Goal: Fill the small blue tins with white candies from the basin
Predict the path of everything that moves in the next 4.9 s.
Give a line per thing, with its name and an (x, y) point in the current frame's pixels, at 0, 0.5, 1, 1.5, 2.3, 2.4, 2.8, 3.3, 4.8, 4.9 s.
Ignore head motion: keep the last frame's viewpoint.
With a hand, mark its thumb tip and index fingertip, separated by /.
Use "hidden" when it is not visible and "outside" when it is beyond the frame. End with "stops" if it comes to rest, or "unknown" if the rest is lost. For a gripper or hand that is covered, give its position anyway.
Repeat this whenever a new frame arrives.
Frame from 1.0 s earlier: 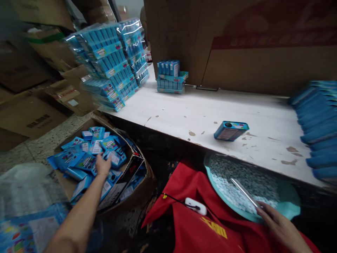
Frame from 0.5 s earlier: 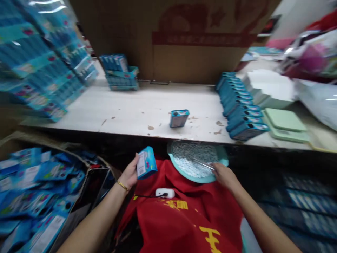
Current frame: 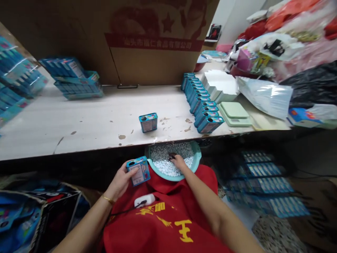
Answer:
metal scoop: (178, 159) (176, 154) (172, 157) (179, 160) (172, 154) (169, 154) (167, 152) (172, 161) (183, 158) (177, 158)
small blue tin: (138, 171) (159, 156) (162, 159) (155, 156) (157, 155) (157, 156) (157, 155) (152, 155) stops
left hand: (137, 168)/(135, 161) (162, 161)/(160, 152) (163, 163)/(164, 154) (157, 160)/(155, 152) (158, 160)/(158, 151) (158, 160)/(158, 151) (159, 160)/(158, 151) (154, 159)/(151, 151) stops

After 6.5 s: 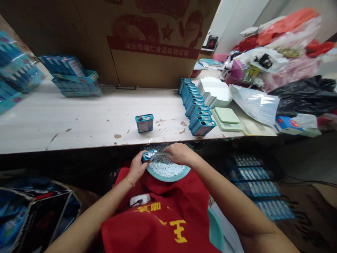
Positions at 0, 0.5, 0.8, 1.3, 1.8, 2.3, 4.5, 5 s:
metal scoop: (160, 154) (174, 160) (170, 165) (162, 159) (172, 157) (170, 154) hidden hidden
small blue tin: (149, 156) (147, 157) (146, 156) (149, 157) (153, 156) (151, 156) (158, 118) (158, 118)
left hand: (149, 161)/(149, 152) (146, 162)/(145, 154) (147, 160)/(145, 152) (149, 161)/(149, 152) (151, 161)/(151, 152) (153, 162)/(149, 153) (21, 186)/outside outside
right hand: (167, 156)/(164, 155) (180, 163)/(176, 160) (174, 166)/(170, 163) (174, 162)/(169, 158) (183, 162)/(178, 157) (179, 160)/(175, 154) unknown

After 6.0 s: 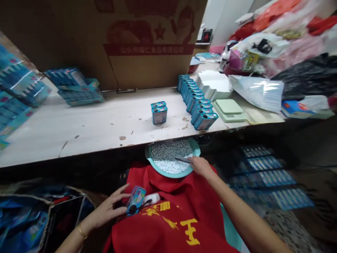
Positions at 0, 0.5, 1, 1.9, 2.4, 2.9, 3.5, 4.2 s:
metal scoop: (183, 160) (176, 154) (173, 156) (170, 152) (181, 152) (170, 156) (166, 150) (179, 152)
small blue tin: (136, 200) (141, 184) (142, 167) (158, 156) (153, 154) (152, 153) (155, 154) (156, 153)
left hand: (126, 207)/(133, 195) (139, 191)/(142, 184) (141, 166)/(140, 161) (160, 160)/(160, 152) (155, 158)/(153, 152) (153, 158)/(151, 151) (157, 158)/(156, 150) (155, 158)/(154, 151)
right hand: (191, 163)/(188, 159) (182, 156)/(180, 156) (174, 158)/(170, 154) (179, 153)/(178, 153) (189, 154)/(187, 152) (175, 158)/(172, 154) (177, 150)/(172, 148) (188, 154)/(185, 151)

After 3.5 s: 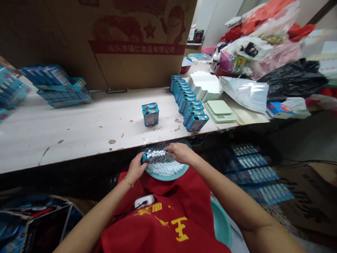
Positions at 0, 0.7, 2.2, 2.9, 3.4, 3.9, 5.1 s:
metal scoop: (157, 153) (171, 154) (155, 153) (159, 158) (165, 152) (153, 155) (179, 165)
small blue tin: (146, 157) (147, 157) (149, 156) (141, 157) (145, 156) (146, 158) (130, 168)
left hand: (148, 162)/(148, 153) (147, 162)/(145, 155) (148, 161)/(148, 153) (143, 161)/(140, 155) (146, 161)/(144, 154) (147, 163)/(146, 155) (133, 173)/(129, 165)
right hand: (169, 154)/(164, 151) (180, 156)/(177, 153) (165, 153)/(163, 153) (159, 161)/(157, 158) (175, 157)/(171, 154) (162, 156)/(161, 156) (162, 193)/(155, 189)

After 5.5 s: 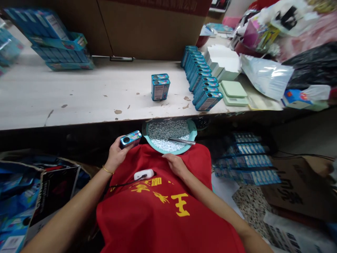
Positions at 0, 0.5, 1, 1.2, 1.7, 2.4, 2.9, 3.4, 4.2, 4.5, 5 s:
metal scoop: (182, 141) (182, 141) (182, 141) (182, 141) (182, 141) (175, 140) (169, 139) (175, 139) (168, 139) (170, 131) (170, 125)
small blue tin: (131, 139) (135, 141) (135, 140) (140, 138) (158, 133) (157, 143) (142, 136) (144, 140) (143, 136) (144, 132) (156, 132)
left hand: (133, 145)/(129, 137) (139, 146)/(134, 138) (139, 145)/(134, 137) (141, 144)/(137, 134) (159, 138)/(158, 130) (153, 147)/(155, 138) (142, 141)/(140, 132) (140, 145)/(142, 135) (144, 141)/(141, 134) (145, 137)/(143, 130) (155, 137)/(155, 128)
right hand: (168, 160)/(161, 158) (145, 168)/(141, 172) (162, 169)/(161, 171) (163, 166)/(160, 166) (169, 131)/(165, 129) (182, 143)/(180, 139) (171, 143)/(168, 141) (152, 156)/(151, 160) (173, 140)/(170, 141) (180, 135)/(177, 138) (182, 127)/(175, 127)

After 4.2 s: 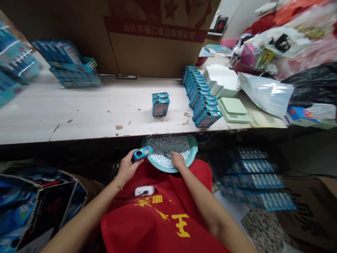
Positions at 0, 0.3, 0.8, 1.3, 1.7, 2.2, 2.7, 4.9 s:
metal scoop: (168, 155) (169, 148) (168, 147) (192, 134) (176, 145) (168, 153) (162, 160) hidden
small blue tin: (142, 153) (144, 149) (156, 149) (157, 122) (158, 116) stops
small blue tin: hidden hidden hidden hidden hidden (5, 224) outside (151, 165)
left hand: (143, 159)/(141, 151) (144, 154)/(142, 147) (154, 154)/(155, 144) (157, 127)/(155, 119) (154, 122)/(147, 113) outside outside (155, 184)/(153, 170)
right hand: (173, 156)/(170, 156) (180, 152)/(177, 154) (181, 146)/(174, 146) (206, 142)/(200, 140) (189, 153)/(187, 151) unknown

